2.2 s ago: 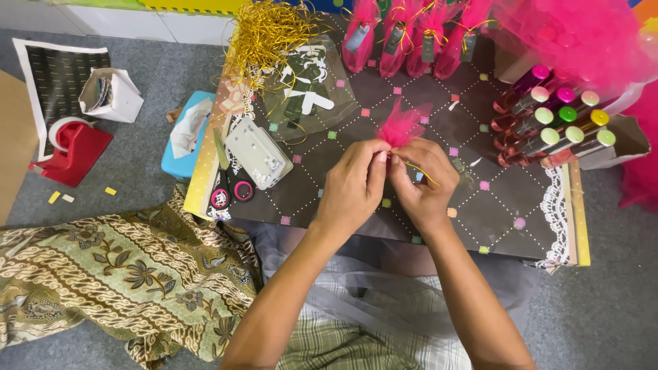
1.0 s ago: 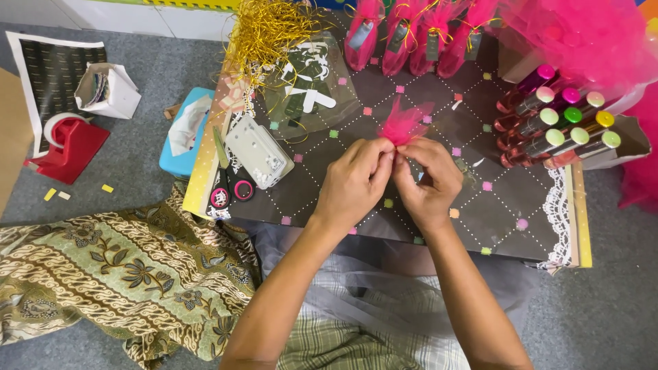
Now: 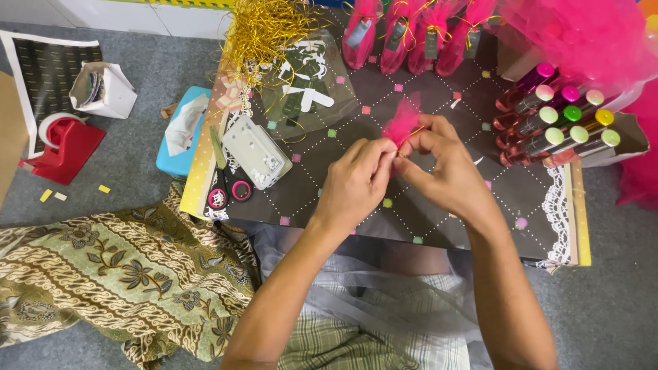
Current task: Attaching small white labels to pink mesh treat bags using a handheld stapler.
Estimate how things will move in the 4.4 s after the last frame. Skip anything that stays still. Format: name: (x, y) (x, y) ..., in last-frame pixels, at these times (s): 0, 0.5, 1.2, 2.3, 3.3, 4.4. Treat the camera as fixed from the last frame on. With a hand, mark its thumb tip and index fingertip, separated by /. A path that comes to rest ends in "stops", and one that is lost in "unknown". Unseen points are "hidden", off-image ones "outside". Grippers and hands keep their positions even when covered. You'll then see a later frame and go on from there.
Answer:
pink mesh-wrapped bottle: (402, 129) (396, 129) (403, 132) (401, 143) (390, 141) (388, 149)
gold string: (409, 136) (398, 150) (402, 154) (405, 153) (407, 152) (406, 167)
left hand: (390, 151)/(394, 149) (388, 151)/(392, 149) (391, 151)/(391, 151) (389, 155)/(391, 153) (355, 157)/(357, 158) (331, 215)/(314, 179)
right hand: (393, 165)/(400, 157) (407, 149)/(399, 144) (412, 166)/(412, 151) (421, 158)/(421, 161) (434, 160)/(433, 164) (391, 214)/(397, 206)

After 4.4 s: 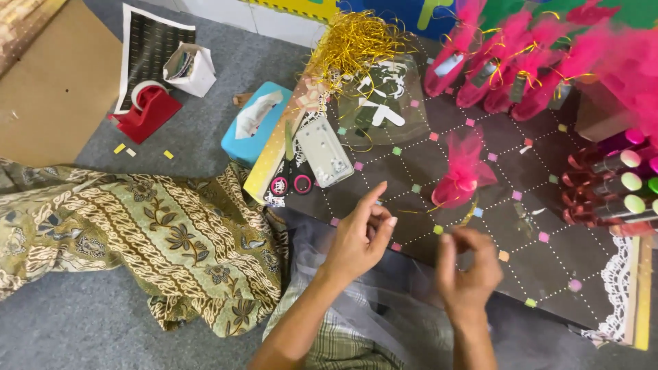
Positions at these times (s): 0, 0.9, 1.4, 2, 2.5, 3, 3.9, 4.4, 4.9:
small white label: hidden hidden hidden hidden hidden hidden (386, 128) (340, 175) (300, 225)
left hand: (392, 224)/(384, 187) (370, 214)/(375, 196) (372, 216)/(378, 199) (365, 168)/(373, 145) (361, 162)/(362, 144) (365, 160)/(366, 146) (363, 160)/(368, 147) (335, 180)/(336, 171) (293, 228)/(295, 221)
right hand: (448, 238)/(458, 231) (383, 150)/(371, 127) (358, 131)/(380, 138) (381, 140)/(382, 132) (386, 129)/(380, 116) (374, 134)/(376, 126) (396, 136)/(399, 135) (360, 174)/(354, 175) (338, 151)/(344, 161)

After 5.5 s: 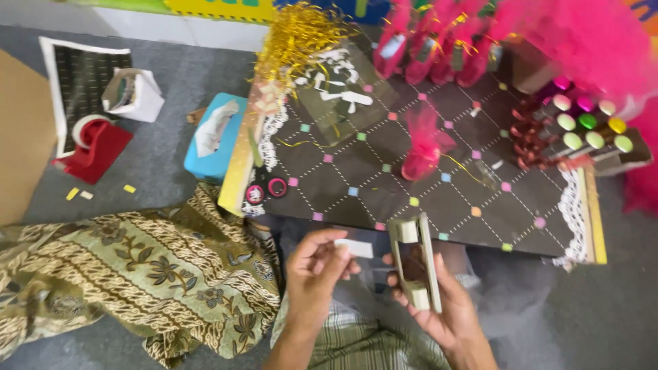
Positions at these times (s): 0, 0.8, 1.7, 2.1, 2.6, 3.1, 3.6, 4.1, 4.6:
small white label: (355, 248) (449, 207) (463, 204) (455, 204) (452, 205) (452, 207) (457, 205) (460, 216) (472, 247)
grey-white hole punch: (415, 262) (481, 240) (487, 234) (480, 231) (479, 230) (480, 231) (485, 228) (483, 233) (497, 253)
left hand: (348, 255)/(345, 233) (439, 215)/(438, 198) (451, 210)/(455, 194) (448, 211)/(451, 195) (445, 208)/(444, 198) (444, 210)/(443, 202) (446, 208)/(446, 199) (447, 215)/(451, 209) (454, 243)/(458, 247)
right hand: (439, 256)/(404, 245) (485, 257)/(476, 222) (495, 245)/(478, 221) (487, 242)/(475, 218) (485, 243)/(477, 218) (487, 248)/(481, 218) (492, 245)/(484, 220) (481, 260)/(491, 211) (490, 278)/(513, 228)

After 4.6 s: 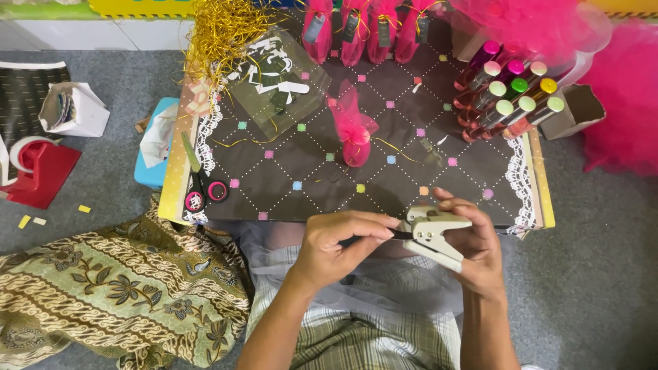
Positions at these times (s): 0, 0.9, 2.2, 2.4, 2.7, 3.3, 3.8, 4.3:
small white label: (401, 234) (391, 238) (389, 193) stops
grey-white hole punch: (435, 236) (431, 237) (420, 217) stops
left hand: (384, 232)/(387, 235) (371, 227)/(376, 232) (382, 195)/(384, 181) stops
right hand: (438, 262)/(457, 209) (442, 260)/(453, 209) (433, 234)/(432, 196) (433, 233)/(431, 197) (432, 230)/(428, 195) (433, 226)/(431, 193) stops

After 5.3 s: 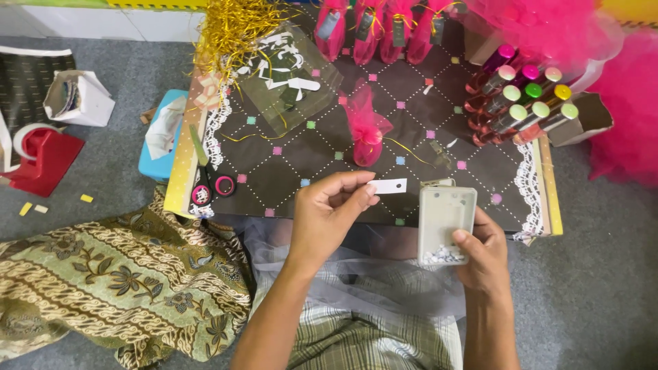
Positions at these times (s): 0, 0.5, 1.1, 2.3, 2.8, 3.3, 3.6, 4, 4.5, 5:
small white label: (388, 186) (287, 193) (277, 202) (417, 196) (437, 177) (439, 174) (443, 176) (441, 170) (436, 167) (436, 165)
grey-white hole punch: (446, 224) (332, 232) (258, 153) (269, 150) stops
left hand: (373, 190)/(373, 177) (266, 201)/(267, 190) (263, 212)/(262, 205) (341, 209)/(345, 202) (417, 182)/(423, 153) (415, 183)/(420, 174) (429, 185)/(426, 174) (422, 177)/(429, 158) (420, 175)/(432, 170) (419, 170)/(432, 155)
right hand: (458, 234)/(455, 208) (345, 225)/(347, 211) (262, 145)/(278, 148) (414, 199)/(418, 198) (438, 182)/(453, 184) (439, 181)/(453, 180) (432, 180)/(451, 176) (429, 174)/(444, 180) (422, 173)/(439, 193) (422, 170)/(439, 191)

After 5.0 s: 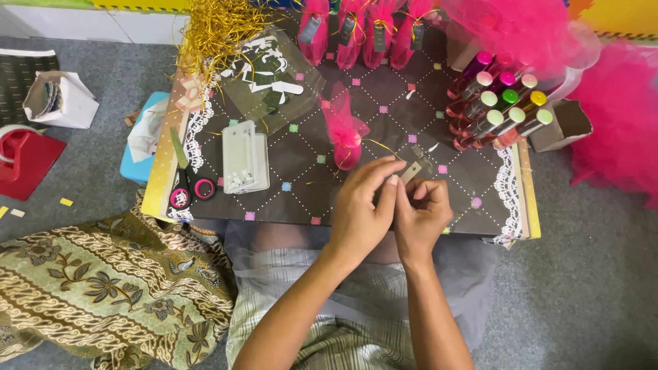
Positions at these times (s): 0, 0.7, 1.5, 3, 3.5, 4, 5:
gold string: (380, 145) hidden hidden hidden (419, 170) (401, 158) (384, 166)
small white label: (410, 173) (417, 169) hidden hidden hidden hidden (362, 151)
left hand: (392, 178)/(404, 164) (402, 151)/(401, 162) (408, 158)/(407, 161) (411, 162)/(408, 156) (394, 163)/(403, 158) (367, 135)/(367, 140) (379, 157)/(383, 154)
right hand: (398, 177)/(415, 198) (401, 179)/(417, 197) (404, 174)/(419, 196) (414, 172)/(412, 169) (420, 172)/(420, 171) (432, 173)/(433, 174) (370, 159)/(372, 146)

